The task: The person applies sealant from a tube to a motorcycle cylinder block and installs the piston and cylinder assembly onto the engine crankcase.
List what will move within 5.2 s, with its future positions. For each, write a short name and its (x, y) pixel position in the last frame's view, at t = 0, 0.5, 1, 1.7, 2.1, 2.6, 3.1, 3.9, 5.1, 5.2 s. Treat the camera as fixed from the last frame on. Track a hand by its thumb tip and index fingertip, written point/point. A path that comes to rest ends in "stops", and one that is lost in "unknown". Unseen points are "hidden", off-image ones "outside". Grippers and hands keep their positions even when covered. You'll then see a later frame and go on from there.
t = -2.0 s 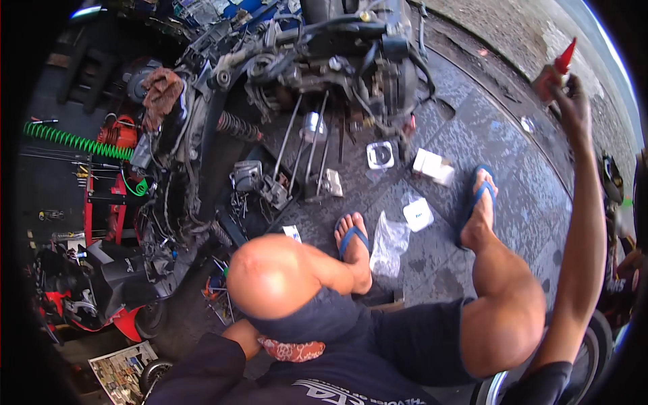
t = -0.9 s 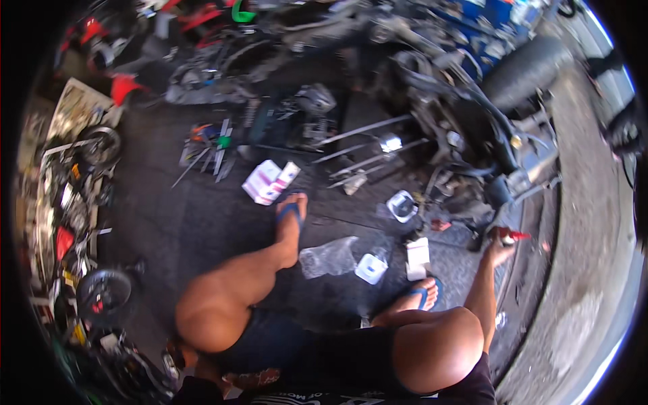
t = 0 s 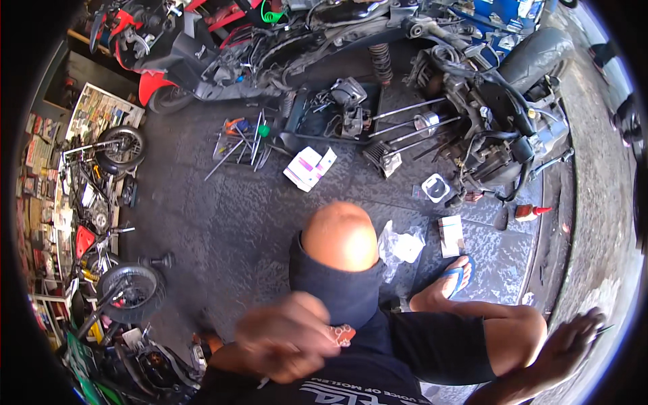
small yellow-handled screwdriver: (601, 330) (480, 376) (428, 197) (427, 175) (423, 158) (423, 151) hidden hidden hidden hidden
left hand: (320, 358)/(326, 340) outside (405, 164)/(403, 166) (405, 161)/(401, 161) (392, 153)/(385, 117) (357, 102)/(364, 96) (400, 124)/(411, 114) (422, 113)/(409, 116) stops
right hand: (587, 334)/(596, 317) (456, 386)/(469, 362) (410, 182)/(407, 178) (423, 161)/(416, 162) (423, 148)/(415, 147) (422, 136)/(419, 135) (420, 132)/(421, 137) (420, 129)/(424, 128) stops

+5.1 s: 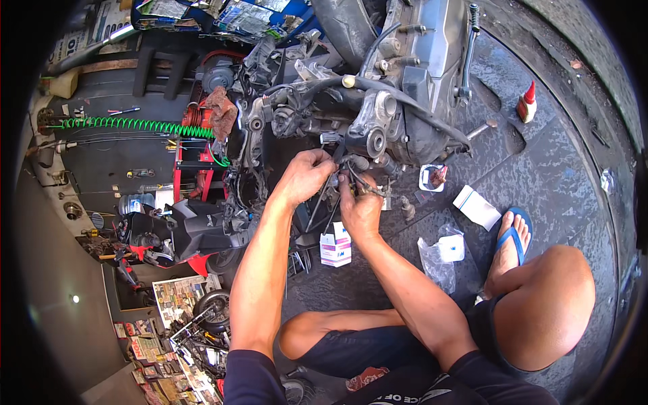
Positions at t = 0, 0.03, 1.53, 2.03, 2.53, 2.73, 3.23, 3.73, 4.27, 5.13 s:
left hand: (331, 166)/(330, 172) (331, 166)/(330, 172) (337, 172)/(333, 158) (343, 165)/(343, 157) (341, 164)/(341, 160) (339, 163)/(340, 157) (342, 163)/(342, 159) stops
right hand: (344, 179)/(344, 174) (344, 179)/(344, 174) (341, 174)/(346, 173) (358, 192)/(357, 193) (354, 188)/(356, 186) (352, 190)/(355, 181) (352, 184)/(354, 183) (353, 185)/(355, 176) (353, 188)/(348, 177) (353, 188)/(348, 175)

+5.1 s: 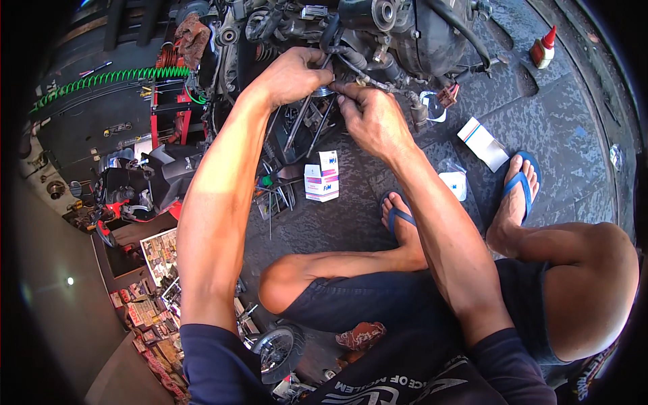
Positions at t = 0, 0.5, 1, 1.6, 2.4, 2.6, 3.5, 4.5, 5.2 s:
small yellow-handled screwdriver: hidden hidden hidden hidden (346, 119) (346, 116) (346, 101) (350, 105) (349, 108)
left hand: (330, 75)/(331, 76) (304, 77)/(306, 65) (314, 73)/(320, 76) (317, 74)/(320, 76) (356, 149)/(335, 134) (353, 139)/(312, 118) (340, 100)/(308, 89) (328, 92)/(312, 86) (326, 88)/(313, 90)
right hand: (345, 102)/(339, 89) (345, 102)/(334, 88) (344, 100)/(335, 86) (342, 102)/(334, 89) (347, 96)/(340, 84) (349, 98)/(342, 85) (351, 99)/(340, 85) (351, 109)/(341, 93) (353, 115)/(337, 100)

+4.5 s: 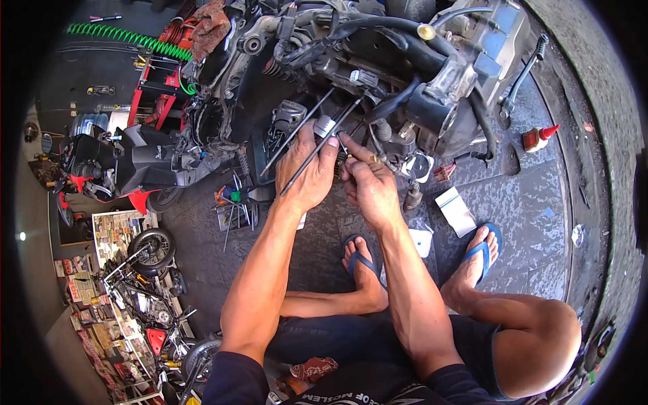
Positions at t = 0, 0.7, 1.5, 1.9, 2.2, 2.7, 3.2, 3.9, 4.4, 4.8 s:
right hand: (350, 162)/(342, 140) (349, 166)/(336, 145) (344, 160)/(339, 143) (335, 138)/(330, 135) (338, 139)/(335, 136) (334, 142)/(333, 139) (338, 141)/(334, 136) (339, 159)/(339, 144) (344, 162)/(339, 143) (338, 162)/(336, 147)

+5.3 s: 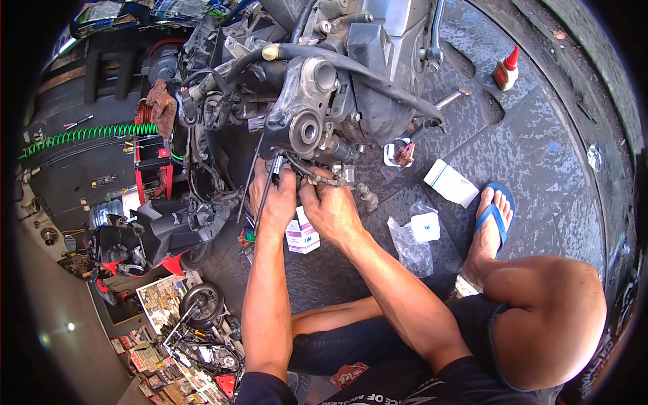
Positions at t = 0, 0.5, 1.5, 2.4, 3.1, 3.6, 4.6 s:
silver piston: (275, 165) (275, 169) (274, 168) (272, 169) (275, 166) (281, 164) (290, 158)
left hand: (285, 165)/(273, 159) (285, 165)/(272, 151) (284, 165)/(274, 152) (282, 165)/(276, 162) (285, 166)/(274, 157) (294, 167)/(276, 162) (300, 167)/(282, 161)

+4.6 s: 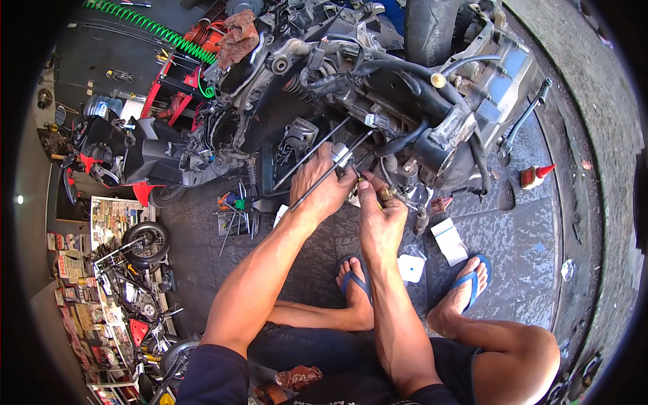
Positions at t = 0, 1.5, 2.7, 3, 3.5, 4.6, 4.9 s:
right hand: (364, 181)/(361, 175) (356, 175)/(357, 161) (370, 185)/(359, 165) (374, 187)/(363, 167) (369, 186)/(359, 166) (363, 186)/(355, 165) (362, 184)/(355, 162)

